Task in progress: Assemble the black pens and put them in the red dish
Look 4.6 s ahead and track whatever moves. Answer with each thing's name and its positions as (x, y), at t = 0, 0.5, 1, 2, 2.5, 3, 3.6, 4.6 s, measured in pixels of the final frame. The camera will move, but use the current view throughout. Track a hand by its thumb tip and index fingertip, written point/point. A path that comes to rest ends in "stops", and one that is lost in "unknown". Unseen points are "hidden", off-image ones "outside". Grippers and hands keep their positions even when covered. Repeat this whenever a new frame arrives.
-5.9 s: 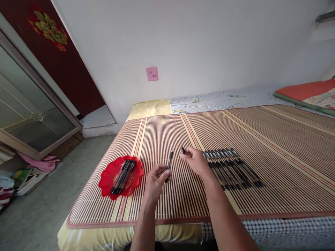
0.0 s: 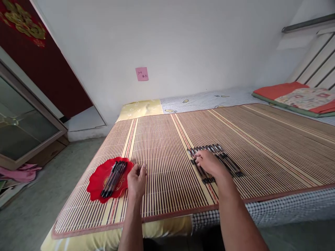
black pen barrel: (199, 172) (199, 173) (189, 176) (174, 176) (162, 170) (160, 169) (164, 170) (161, 170)
left hand: (146, 164)/(143, 174) (146, 163)/(143, 174) (146, 163)/(143, 174) (166, 170)/(165, 174) (166, 171)/(166, 173) (163, 170)/(162, 171) (166, 172)/(164, 174) (163, 171)/(161, 171)

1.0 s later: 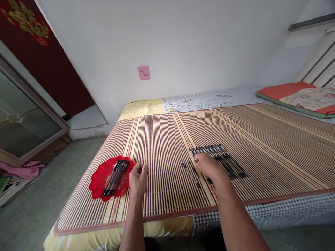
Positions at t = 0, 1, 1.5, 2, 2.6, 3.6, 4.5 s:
black pen barrel: (191, 176) (176, 175) (164, 169) (162, 168) (166, 170) (163, 169) (163, 169)
left hand: (147, 162)/(144, 173) (168, 169)/(167, 174) (168, 170)/(168, 172) (165, 169)/(164, 171) (168, 172)/(166, 173) (165, 171)/(163, 171) (166, 171)/(165, 173)
right hand: (196, 165)/(197, 167) (172, 173)/(176, 171) (162, 164)/(165, 165) (162, 159)/(165, 159) (172, 150)/(170, 151) (171, 153)/(169, 154) (170, 158)/(169, 156)

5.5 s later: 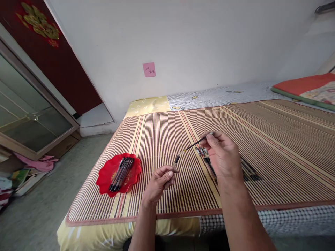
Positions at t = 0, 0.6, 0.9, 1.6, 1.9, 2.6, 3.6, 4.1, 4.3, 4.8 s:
pen refill with tip: (196, 144) (193, 151) (178, 156) hidden hidden hidden hidden hidden hidden hidden
right hand: (206, 134)/(207, 135) (201, 139)/(200, 138) (182, 156)/(179, 150) (171, 157)/(170, 159) (169, 155)/(171, 158) (180, 149)/(176, 150) (179, 149)/(179, 152) (180, 149)/(178, 151) (180, 152)/(177, 152) (179, 152)/(177, 153)

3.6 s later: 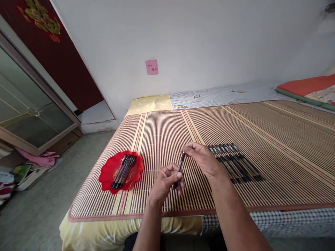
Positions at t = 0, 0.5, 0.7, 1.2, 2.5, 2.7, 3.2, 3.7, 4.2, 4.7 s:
black pen barrel: (179, 171) (180, 170) (179, 170) (179, 170) (179, 168) (179, 168) (171, 161) (171, 161) (174, 162) (178, 165)
pen cap: (202, 149) (202, 149) (202, 149) (202, 149) (202, 149) (202, 149) (202, 149) (195, 153) (190, 156) (197, 141)
left hand: (182, 173)/(178, 176) (182, 173)/(178, 175) (182, 172)/(179, 175) (181, 171)/(182, 176) (180, 169)/(182, 175) (180, 169)/(180, 175) (172, 163)/(174, 163) (171, 162)/(173, 163) (174, 164)/(174, 166) (179, 168)/(178, 168)
right hand: (183, 147)/(183, 151) (184, 147)/(181, 149) (184, 150)/(180, 150) (183, 150)/(180, 151) (180, 150)/(178, 152) (179, 150)/(179, 153) (210, 138)/(203, 135) unknown

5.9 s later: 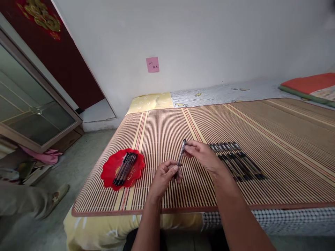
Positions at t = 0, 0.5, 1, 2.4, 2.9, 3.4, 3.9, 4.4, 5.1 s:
black pen barrel: (180, 160) (123, 163) (123, 169) hidden hidden hidden hidden hidden hidden
pen cap: (183, 145) (127, 150) (127, 157) hidden hidden hidden hidden hidden hidden
black pen barrel: hidden hidden hidden (214, 169) (212, 165) (211, 164) (177, 163) (171, 165) (168, 165)
left hand: (180, 166)/(180, 167) (125, 170)/(124, 170) (118, 173)/(119, 174) (215, 176)/(215, 165) (219, 175)/(214, 162) (218, 177)/(217, 169) (183, 174)/(185, 171) (174, 165)/(168, 165) (166, 168)/(165, 168)
right hand: (184, 147)/(183, 148) (192, 142)/(189, 142) (189, 145)/(188, 145) (327, 131)/(297, 131) (325, 132)/(301, 131) (314, 132)/(292, 131) (283, 128)/(273, 129) (263, 127)/(255, 130) (183, 155)/(178, 153)

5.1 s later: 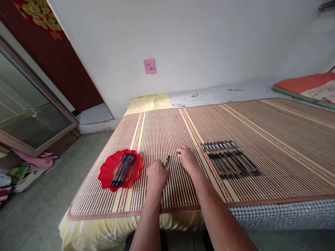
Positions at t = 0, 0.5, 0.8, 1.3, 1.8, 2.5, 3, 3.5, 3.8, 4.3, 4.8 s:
black pen barrel: (166, 165) (163, 164) (164, 162) (160, 160) (161, 160) (159, 159) (165, 160) (166, 161) (167, 161) (168, 163) (167, 159)
pen refill with tip: hidden (169, 168) (167, 164) (171, 158) (172, 159) (170, 157) (186, 137) (187, 138) (187, 138) (185, 143) (173, 146)
left hand: (164, 168)/(163, 168) (166, 172)/(162, 172) (167, 167)/(164, 173) (171, 163)/(164, 169) (171, 163)/(166, 169) (170, 162)/(166, 166) (165, 157)/(173, 162) (166, 158)/(174, 163) (167, 159)/(175, 164) (172, 163)/(176, 165) (166, 158)/(171, 162)
right hand: (180, 154)/(176, 153) (181, 157)/(177, 155) (180, 157)/(178, 157) (176, 144)/(174, 144) (174, 147)/(172, 146) (171, 148)/(170, 149) (198, 129)/(198, 130) (197, 129)/(197, 131) (198, 128)/(197, 130) (196, 130)/(194, 131) (174, 146)/(169, 143)

